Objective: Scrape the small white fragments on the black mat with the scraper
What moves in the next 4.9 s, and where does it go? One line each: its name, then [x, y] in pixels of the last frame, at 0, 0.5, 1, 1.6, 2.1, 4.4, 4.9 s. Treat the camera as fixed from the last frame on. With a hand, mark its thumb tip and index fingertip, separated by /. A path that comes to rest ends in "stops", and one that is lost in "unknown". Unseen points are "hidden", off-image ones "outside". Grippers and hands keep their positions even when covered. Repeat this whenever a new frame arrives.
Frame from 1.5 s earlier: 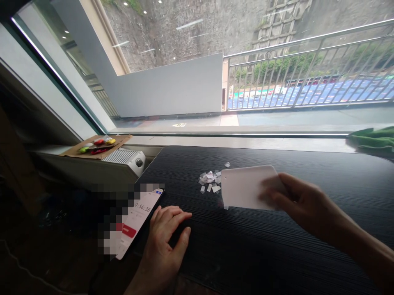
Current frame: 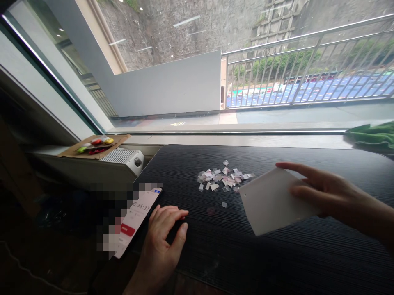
white plastic scraper: [277, 201] [255, 210] [256, 190] [253, 194] [231, 213] hidden [225, 231]
right hand: [285, 184]/[271, 167] [261, 196]/[252, 181] [270, 199]/[263, 195] [263, 208]/[260, 206] [244, 218]/[241, 217] unknown

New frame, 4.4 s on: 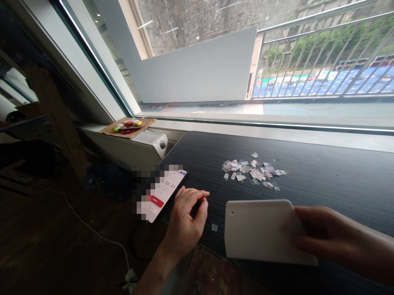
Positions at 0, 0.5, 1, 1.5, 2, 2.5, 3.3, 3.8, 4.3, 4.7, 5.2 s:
white plastic scraper: hidden [251, 222] [270, 199] [288, 177] [280, 173] [276, 179] [285, 174] [271, 183] [272, 181] [259, 194] [262, 194]
pile of small white fragments: [253, 170] [253, 170] [253, 170] [239, 169] [236, 169] [233, 168] [236, 169] [233, 165] [229, 166] [251, 167] [251, 167]
left hand: [204, 201]/[210, 197] [204, 201]/[210, 197] [206, 206]/[213, 199] [210, 215]/[217, 204] [209, 215]/[216, 204] [209, 214]/[216, 203] [209, 215]/[216, 204] [211, 214]/[217, 204] [212, 214]/[219, 204] [211, 212]/[218, 203] [207, 206]/[215, 200]

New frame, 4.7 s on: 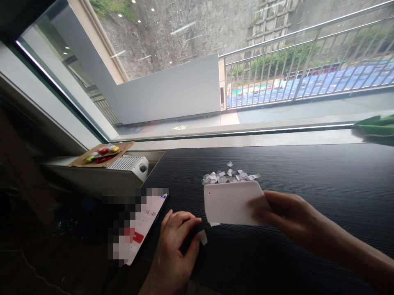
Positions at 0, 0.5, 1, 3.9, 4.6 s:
white plastic scraper: [235, 204] [237, 205] [278, 227] hidden [246, 217]
left hand: [196, 234]/[201, 222] [190, 228]/[197, 220] [187, 226]/[195, 218] [196, 254]/[203, 225] [191, 246]/[202, 226]
right hand: [254, 208]/[248, 213] [252, 214]/[246, 213] [294, 230]/[293, 228] unknown

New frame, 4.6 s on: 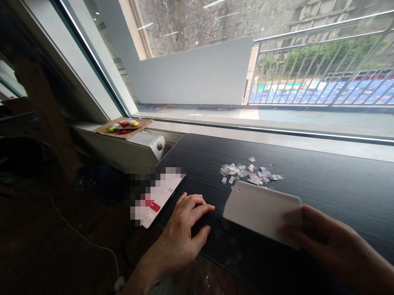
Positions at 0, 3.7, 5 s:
white plastic scraper: [265, 213] [282, 186] hidden
pile of small white fragments: [249, 173] [236, 171] [245, 174]
left hand: [203, 226]/[215, 211] [196, 221]/[207, 208] [198, 220]/[207, 207]
right hand: [281, 228]/[280, 227] [311, 200]/[302, 196] unknown

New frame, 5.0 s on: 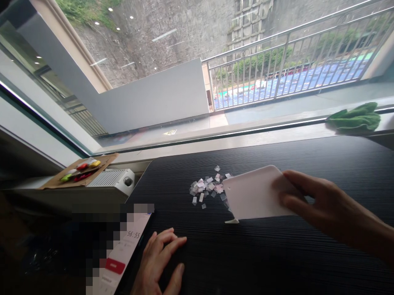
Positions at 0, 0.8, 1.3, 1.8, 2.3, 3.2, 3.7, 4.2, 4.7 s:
white plastic scraper: hidden [270, 214] [276, 219] [286, 247] [285, 251] [282, 255] [265, 223] [257, 177] [251, 180]
long thin white sliver: hidden [268, 266] outside outside outside outside hidden hidden hidden

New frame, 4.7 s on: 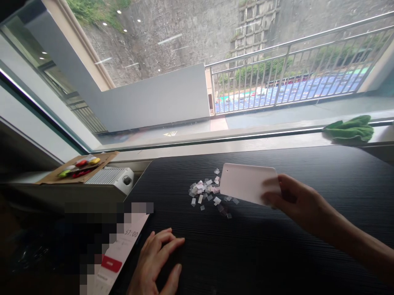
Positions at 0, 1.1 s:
white plastic scraper: [249, 184] [241, 209]
right hand: [261, 196]/[261, 192] [260, 211]/[262, 211]

